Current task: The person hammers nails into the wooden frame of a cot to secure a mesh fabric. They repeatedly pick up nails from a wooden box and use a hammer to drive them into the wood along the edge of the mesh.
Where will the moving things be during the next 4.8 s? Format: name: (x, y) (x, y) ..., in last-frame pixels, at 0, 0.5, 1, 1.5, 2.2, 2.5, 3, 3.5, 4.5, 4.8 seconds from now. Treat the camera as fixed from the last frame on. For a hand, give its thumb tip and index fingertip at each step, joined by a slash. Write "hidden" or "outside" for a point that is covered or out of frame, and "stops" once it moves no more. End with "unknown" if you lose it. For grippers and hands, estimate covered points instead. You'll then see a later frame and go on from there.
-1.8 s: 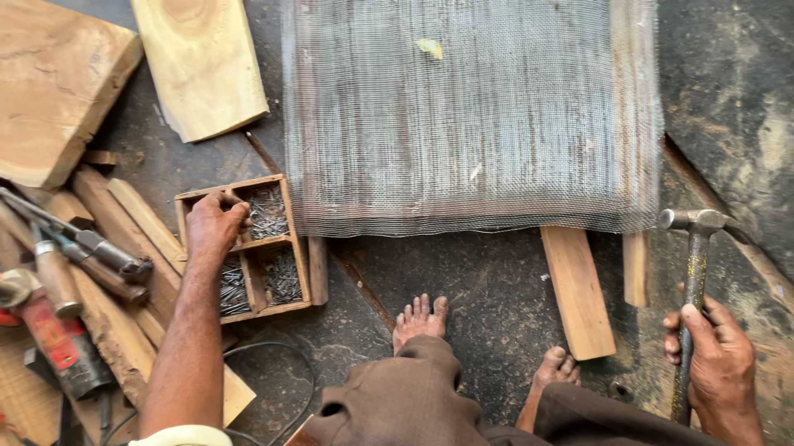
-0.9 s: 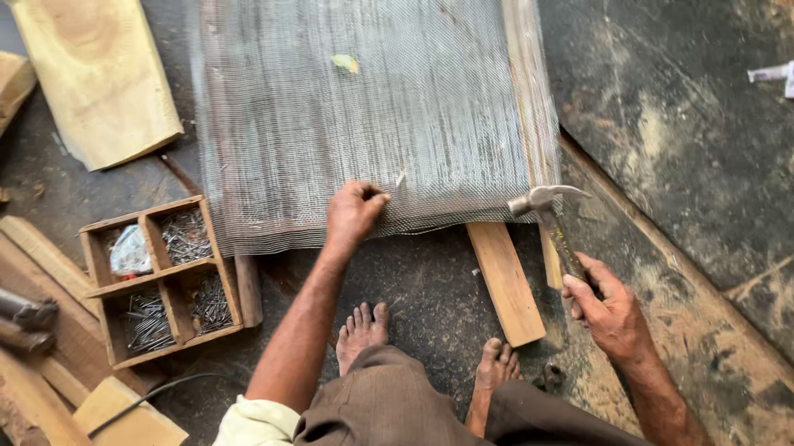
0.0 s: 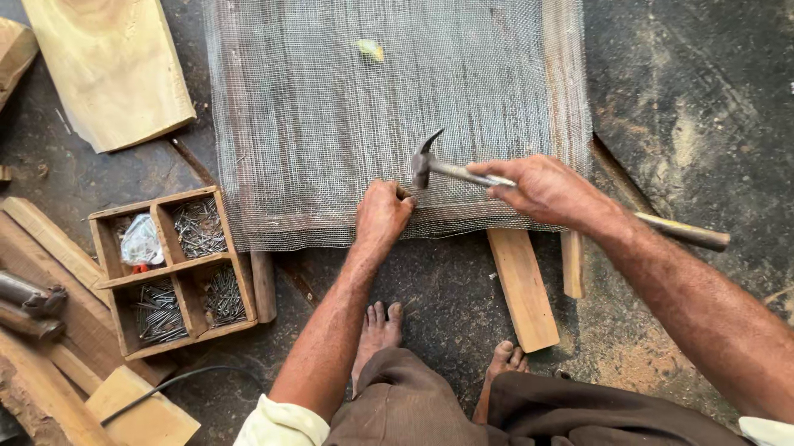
claw hammer: (546, 196) (543, 199) (500, 214) (495, 222) (480, 198) (476, 215) (487, 189) (493, 215) (480, 246) (478, 255)
wooden frame covered with wire mesh: (397, 111) (397, 111) (397, 111) (397, 111) (397, 111) (397, 111) (397, 111) (397, 111) (397, 111) (383, 84)
left hand: (411, 199)/(402, 199) (406, 201)/(401, 198) (411, 201)/(403, 194) (411, 196)/(400, 195) (397, 212)/(406, 215) (402, 219)/(404, 210) (411, 223)/(417, 232) (405, 215)/(410, 207) (405, 219)/(413, 219) (396, 224)/(402, 223)
right hand: (487, 198)/(467, 176) (480, 192)/(462, 167) (493, 228)/(473, 194) (489, 234)/(472, 201) (483, 222)/(471, 183) (471, 229)/(457, 188) (486, 233)/(475, 189) (488, 230)/(463, 193) (485, 244)/(466, 214) (481, 255)/(468, 218)

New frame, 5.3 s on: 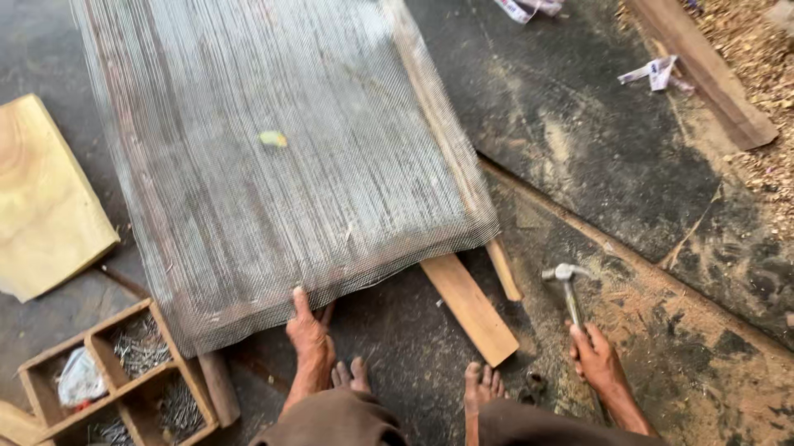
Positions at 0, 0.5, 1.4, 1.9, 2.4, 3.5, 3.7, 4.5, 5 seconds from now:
metal pincers: hidden hidden hidden (509, 336) (463, 256) (463, 252) (456, 257) (454, 260) (438, 318)
wooden frame covered with wire mesh: (288, 149) (289, 146) (269, 133) stops
left hand: (295, 292)/(305, 287) (280, 266)/(283, 261) (461, 298)/(456, 302) (476, 316)/(470, 311) (450, 263)/(457, 270) (454, 247)/(456, 256) (468, 251)/(449, 248) (447, 257)/(453, 259) (426, 310)/(430, 320)
right hand: (572, 332)/(565, 326) (490, 298)/(501, 280) (517, 435)/(522, 426) (541, 361)/(532, 347) (481, 252)/(475, 249) (464, 284)/(465, 270) (460, 288)/(470, 258) (466, 279)/(454, 272) (462, 332)/(461, 335)

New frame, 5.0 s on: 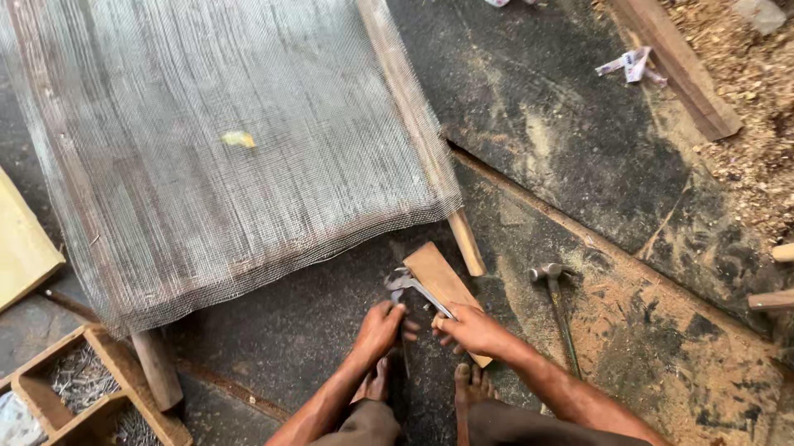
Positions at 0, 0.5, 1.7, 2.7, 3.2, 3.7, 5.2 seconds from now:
metal pincers: (416, 310) (397, 309) stops
wooden frame covered with wire mesh: (231, 134) (231, 134) (238, 122) (257, 121) (259, 130) (272, 141) (252, 147)
left hand: (403, 302)/(408, 312) (407, 240)/(417, 208) (422, 214)/(428, 191) (436, 191)/(425, 193) (437, 190)/(426, 196) (436, 185)/(424, 187) (410, 201)/(402, 198)
right hand: (438, 321)/(437, 326) (444, 232)/(445, 199) (451, 210)/(449, 185) (453, 200)/(456, 173) (456, 183)/(456, 182) (445, 181)/(447, 176) (419, 180)/(426, 182)

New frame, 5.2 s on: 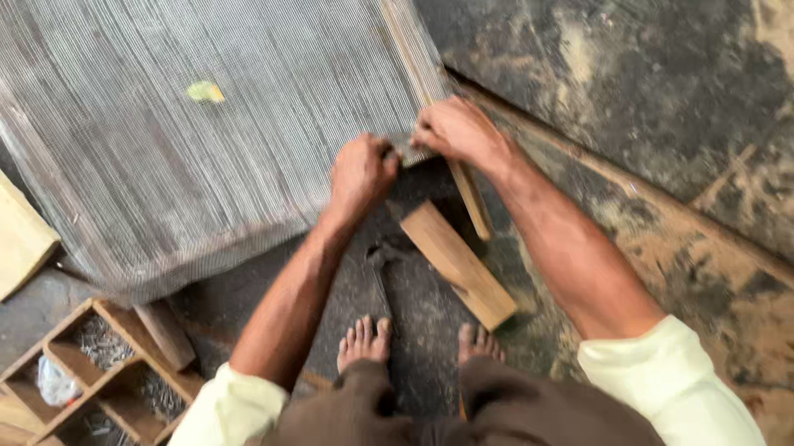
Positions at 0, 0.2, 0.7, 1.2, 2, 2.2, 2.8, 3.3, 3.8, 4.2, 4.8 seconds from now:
metal pincers: (397, 273) (397, 273) (404, 278) (432, 205) (439, 204) (452, 234) (403, 222) (398, 217) (406, 227) (432, 210) (427, 207)
wooden frame covered with wire mesh: (211, 102) (199, 107) (180, 128) stops
left hand: (396, 163)/(388, 159) (393, 170)/(382, 161) (377, 290)/(369, 279) (422, 215)/(412, 208) (423, 208)/(441, 210) (381, 243)/(371, 228) (360, 192)/(354, 198) (356, 185)/(349, 185) (381, 235)/(373, 220) (425, 208)/(429, 209) (424, 199)/(445, 207)
right hand: (404, 140)/(414, 142) (416, 160)/(434, 146) (418, 287)/(423, 272) (425, 207)/(428, 215) (432, 194)/(431, 203) (448, 230)/(448, 236) (399, 217)/(401, 215) (399, 210)/(399, 210) (409, 221)/(406, 225) (435, 208)/(430, 202) (423, 182)/(424, 198)

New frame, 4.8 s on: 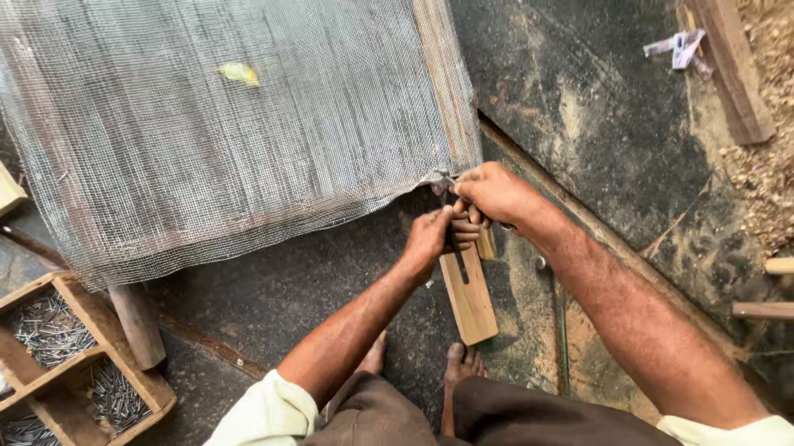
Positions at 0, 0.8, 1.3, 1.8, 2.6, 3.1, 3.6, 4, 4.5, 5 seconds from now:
claw hammer: (560, 325) (560, 325) (560, 325) (562, 327) (507, 241) (564, 301) stops
metal pincers: (455, 216) (458, 213) (456, 245) (442, 258) (442, 258) (442, 258) (437, 249) (444, 215) (443, 212) (436, 229)
left hand: (448, 208)/(464, 219) (455, 206)/(466, 217) (440, 182)/(426, 173) (422, 166)/(409, 164) (422, 157)/(408, 159) (417, 171)/(405, 171) (413, 176)/(401, 174) (413, 175)/(398, 174) (428, 234)/(418, 210) (441, 193)/(445, 202)
right hand: (459, 191)/(458, 206) (452, 201)/(447, 198) (469, 239)/(459, 234) (543, 312)/(556, 305) (499, 232)/(495, 192) (523, 276)/(533, 258) (452, 243)/(458, 243) (452, 209)/(459, 207) (447, 203)/(459, 199) (446, 209)/(458, 204)

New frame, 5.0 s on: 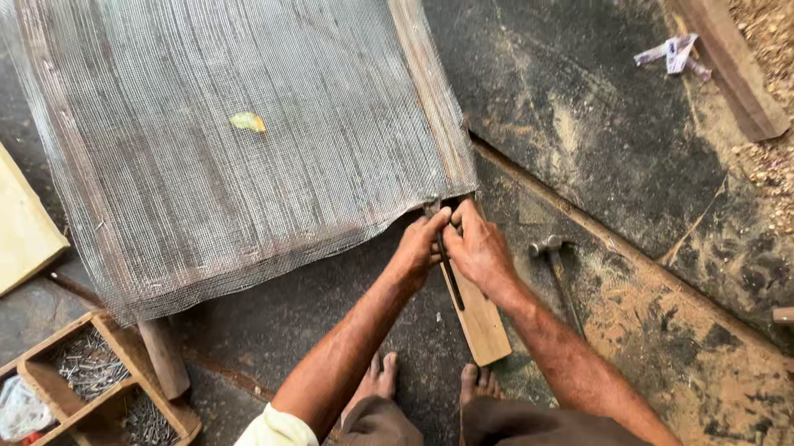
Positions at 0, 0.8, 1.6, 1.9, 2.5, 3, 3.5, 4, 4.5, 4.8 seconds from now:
claw hammer: (566, 300) (566, 300) (566, 300) (569, 309) (589, 271) (578, 246) (581, 252) (594, 235) (578, 251) (593, 239)
metal pincers: (443, 245) (439, 242) (426, 248) (424, 245) (415, 237) (421, 230) (418, 235) (416, 228) (420, 232) (441, 239)
wooden frame covered with wire mesh: (246, 129) (246, 129) (246, 129) (278, 113) (273, 95) (304, 100) stops
left hand: (444, 213)/(451, 220) (455, 229)/(432, 229) (442, 225)/(429, 221) (437, 229)/(428, 223) (431, 218)/(423, 214) (435, 216)/(424, 217) (433, 219)/(422, 216) (430, 225)/(419, 226) (437, 227)/(422, 228) (431, 263)/(411, 241)
right hand: (448, 226)/(460, 220) (443, 269)/(445, 256) (494, 302)/(502, 280) (552, 308)/(562, 290) (525, 264)/(523, 229) (531, 253)/(528, 219) (531, 255)/(526, 223) (532, 245)/(532, 210) (519, 261)/(517, 225) (547, 253)/(544, 218)

